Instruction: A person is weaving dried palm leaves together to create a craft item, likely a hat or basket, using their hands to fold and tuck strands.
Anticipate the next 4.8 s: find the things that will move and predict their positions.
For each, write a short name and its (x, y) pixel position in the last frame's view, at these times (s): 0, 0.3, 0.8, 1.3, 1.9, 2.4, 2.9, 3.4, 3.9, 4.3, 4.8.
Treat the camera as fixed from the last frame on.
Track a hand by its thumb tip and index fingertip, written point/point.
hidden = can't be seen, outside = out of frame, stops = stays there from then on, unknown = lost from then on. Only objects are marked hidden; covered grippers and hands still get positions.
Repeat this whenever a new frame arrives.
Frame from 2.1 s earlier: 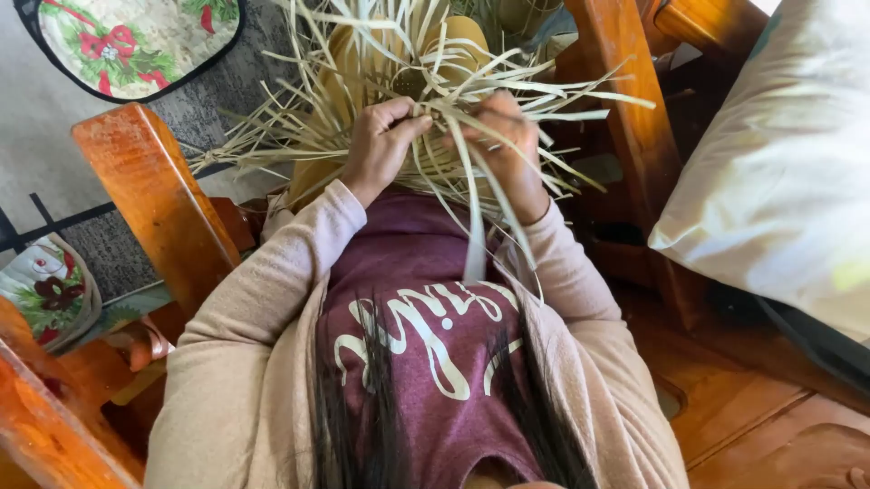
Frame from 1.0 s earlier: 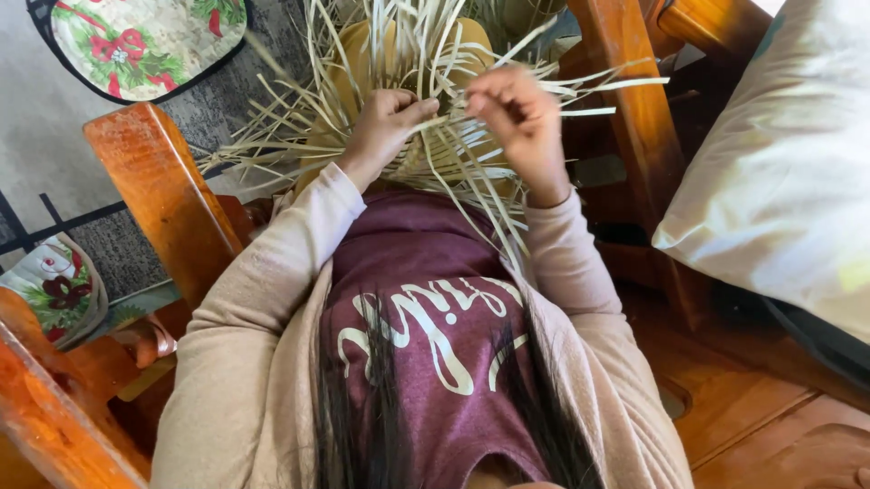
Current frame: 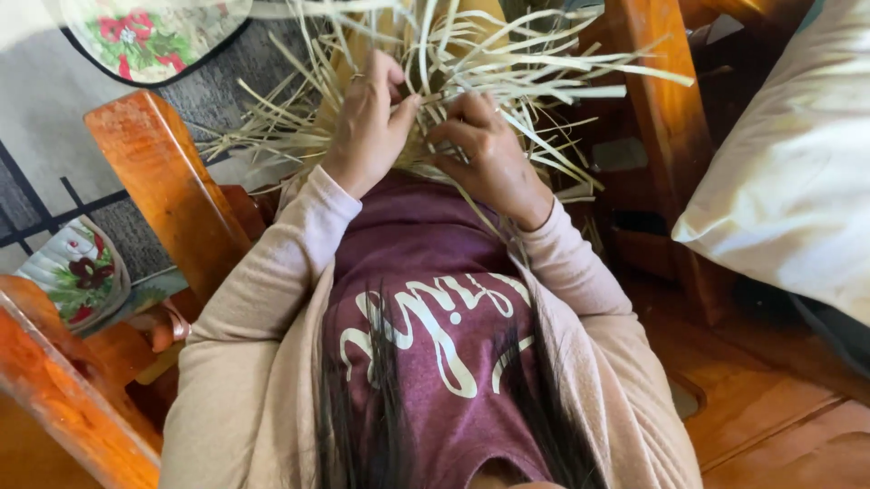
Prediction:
left hand: (416, 99)/(401, 89) (425, 109)/(419, 121) (439, 145)/(436, 136) (430, 139)/(427, 140) (422, 112)/(419, 127) (437, 137)/(436, 130) (445, 141)/(435, 135) (448, 143)/(443, 142) (442, 128)/(437, 140) (440, 131)/(432, 143) (423, 112)/(423, 131)
right hand: (424, 157)/(431, 138) (414, 162)/(437, 155) (449, 129)/(441, 135) (450, 111)/(472, 118) (574, 92)/(559, 53) (448, 116)/(454, 110) (452, 134)/(447, 132) (447, 123)/(457, 123) (441, 113)/(447, 108) (421, 98)/(426, 95) (439, 143)/(429, 116)

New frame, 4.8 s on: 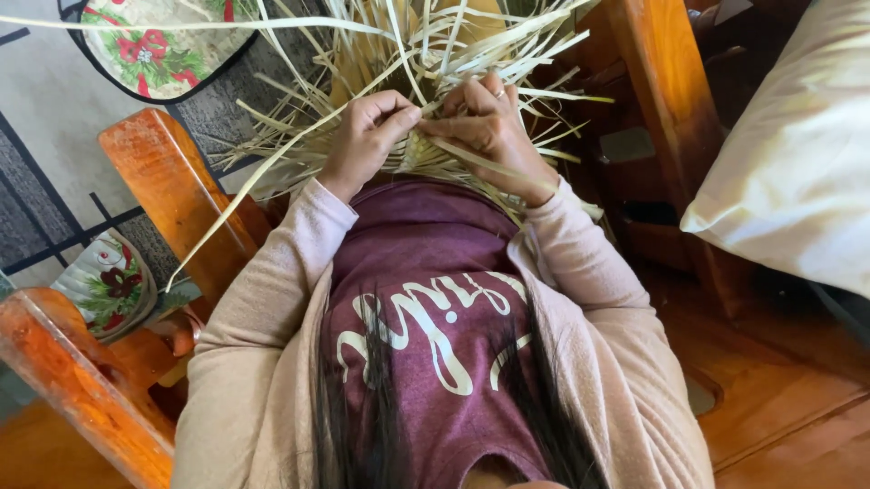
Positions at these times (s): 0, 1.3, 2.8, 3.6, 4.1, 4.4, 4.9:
partly woven palm leaf craft: (421, 103) (426, 99) (430, 95) (442, 46) (441, 79) (444, 89) (442, 90)
left hand: (417, 113)/(418, 132) (417, 112)/(411, 129) (433, 127)/(431, 131) (445, 68)/(434, 89) (442, 102)/(440, 108) (461, 132)/(438, 138) (444, 105)/(423, 131)
right hand: (432, 143)/(421, 117) (426, 122)/(437, 115) (434, 102)/(425, 85) (463, 143)/(474, 141) (464, 113)/(479, 96) (484, 104)/(461, 83) (560, 37)/(556, 51)

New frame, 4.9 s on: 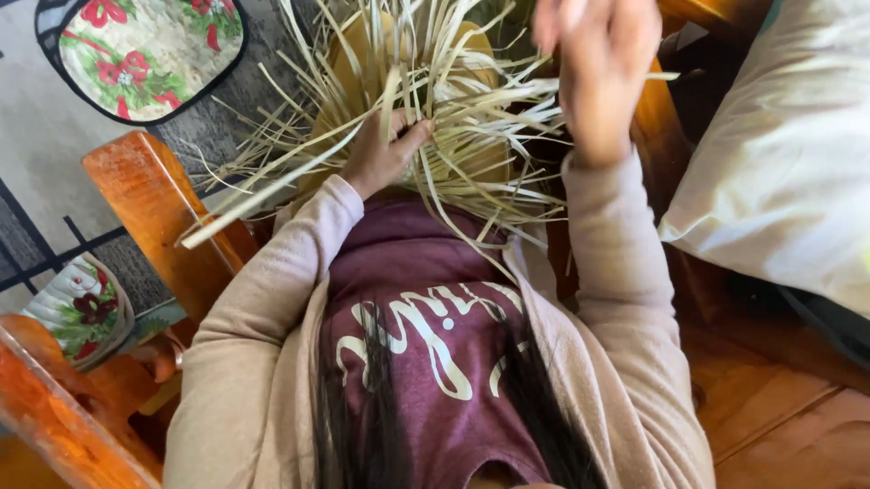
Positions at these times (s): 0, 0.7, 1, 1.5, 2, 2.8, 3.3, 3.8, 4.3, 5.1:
partly woven palm leaf craft: (428, 111) (416, 110) (406, 111) (399, 127) (400, 128) (409, 139) stops
left hand: (431, 126)/(411, 150) (425, 117)/(425, 138) (405, 110)/(427, 118) (365, 160)/(384, 156) (390, 150)/(389, 153) (402, 166)/(402, 167) (419, 173)/(408, 173) (412, 156)/(407, 172) (407, 153)/(406, 167) (400, 152)/(398, 159)
right hand: (537, 63)/(535, 76) (391, 145)/(391, 142) (411, 142)/(399, 126) (416, 154)/(398, 139) (417, 151)/(401, 145) (415, 169)/(415, 173) (428, 153)/(429, 151) (465, 93)/(478, 108) (432, 175)/(411, 144) (405, 145)/(401, 129)

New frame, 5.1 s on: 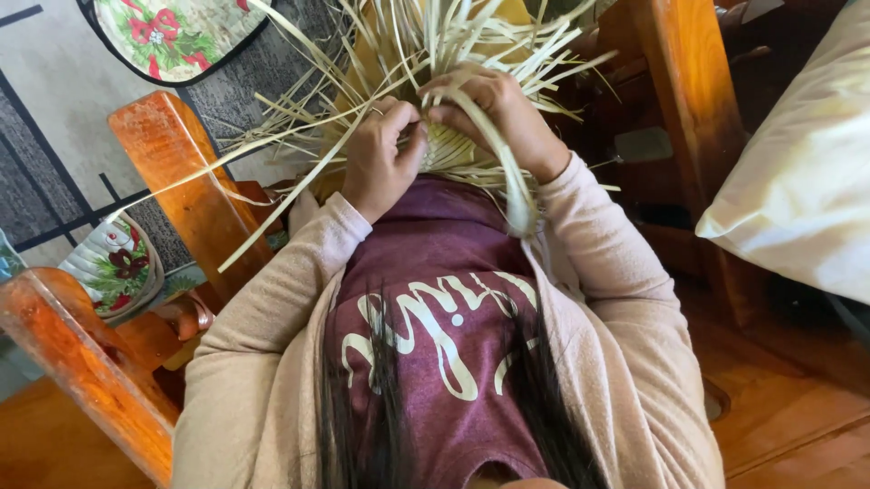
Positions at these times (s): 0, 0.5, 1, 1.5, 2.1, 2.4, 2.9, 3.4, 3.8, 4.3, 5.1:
partly woven palm leaf craft: (438, 106) (441, 107) (443, 103) (453, 95) (446, 75) (442, 77) (440, 76) (439, 78) (441, 75) (438, 78) (427, 88)
left hand: (424, 123)/(422, 132) (436, 127)/(437, 134) (444, 122)/(437, 132) (452, 112)/(445, 123) (437, 120)/(435, 116) (434, 114)/(433, 116) (442, 113)/(436, 116) (443, 113)/(449, 116) (452, 115)/(458, 109) (435, 102)/(417, 124) (324, 131)/(307, 88)
right hand: (430, 116)/(427, 98) (447, 144)/(435, 127) (425, 85)/(433, 96) (440, 90)/(445, 90) (441, 102)/(441, 101) (430, 114)/(434, 107) (442, 116)/(444, 102) (444, 96)/(445, 84) (444, 91)/(453, 92) (438, 124)/(446, 93) (437, 124)/(428, 101)

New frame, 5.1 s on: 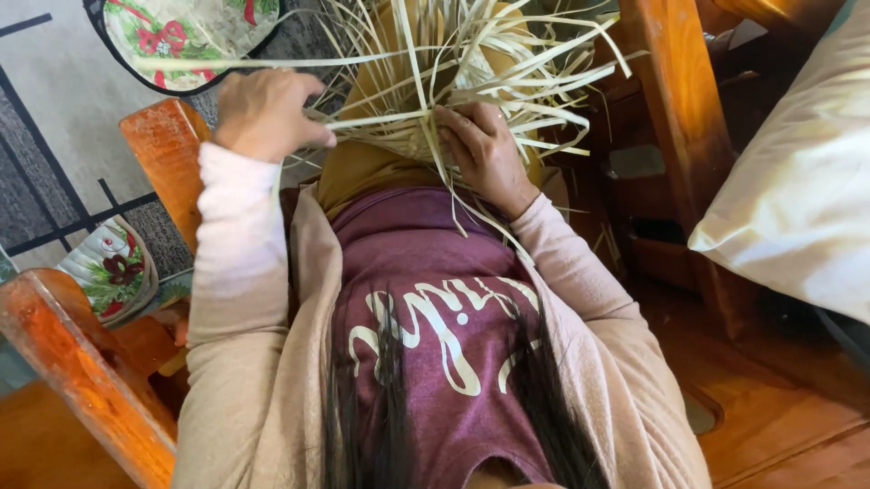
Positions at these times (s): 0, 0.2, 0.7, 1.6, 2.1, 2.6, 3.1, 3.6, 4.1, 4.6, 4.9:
left hand: (336, 134)/(321, 92) (320, 179)/(306, 137) (423, 108)/(417, 109) (438, 111)/(429, 125) (444, 135)/(437, 125) (440, 122)/(428, 128) (440, 115)/(427, 131) (447, 122)/(446, 121) (437, 108)/(434, 122) (429, 114)/(426, 126) (427, 105)/(423, 112)
right hand: (446, 129)/(438, 108) (452, 127)/(442, 102) (454, 120)/(454, 101) (436, 143)/(452, 146) (451, 121)/(439, 121) (453, 111)/(460, 117) (513, 116)/(489, 104) (455, 94)/(444, 98) (513, 21)/(537, 7) (457, 105)/(446, 126) (441, 122)/(410, 96)

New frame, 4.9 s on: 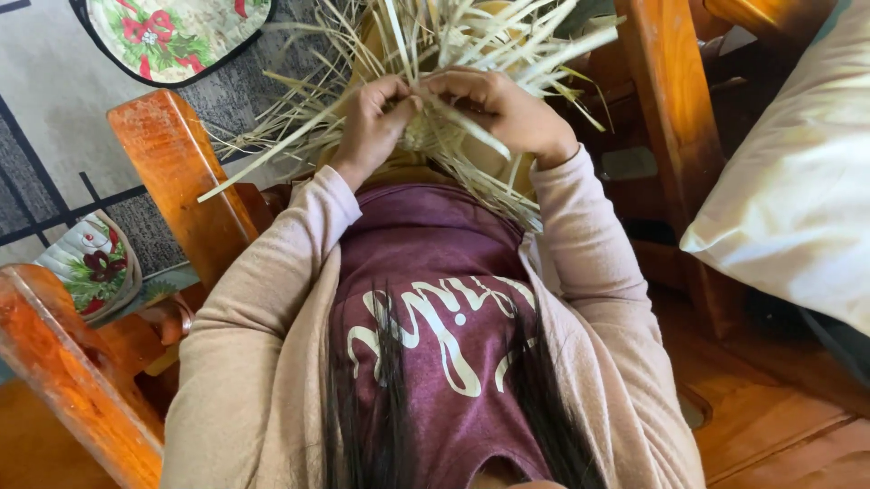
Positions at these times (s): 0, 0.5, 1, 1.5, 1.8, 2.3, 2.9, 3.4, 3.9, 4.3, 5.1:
partly woven palm leaf craft: (432, 87) (441, 92) (432, 95) (433, 95) (441, 96) (446, 97) (443, 96) (443, 100) (443, 101) (443, 98) (448, 102)
left hand: (425, 105)/(422, 112) (432, 114)/(419, 131) (427, 116)/(423, 132) (434, 112)/(431, 126) (442, 117)/(442, 121) (450, 143)/(437, 138) (441, 131)/(443, 127) (434, 125)/(433, 136) (441, 127)/(434, 139) (434, 119)/(432, 132) (450, 131)/(454, 129)
right hand: (441, 123)/(411, 96) (517, 53)/(508, 38) (445, 136)/(425, 116) (439, 135)/(427, 113) (441, 101)/(442, 103) (432, 103)/(436, 105) (436, 103)/(440, 101) (453, 155)/(445, 142) (443, 131)/(446, 104) (438, 146)/(439, 130) (441, 103)/(457, 96)

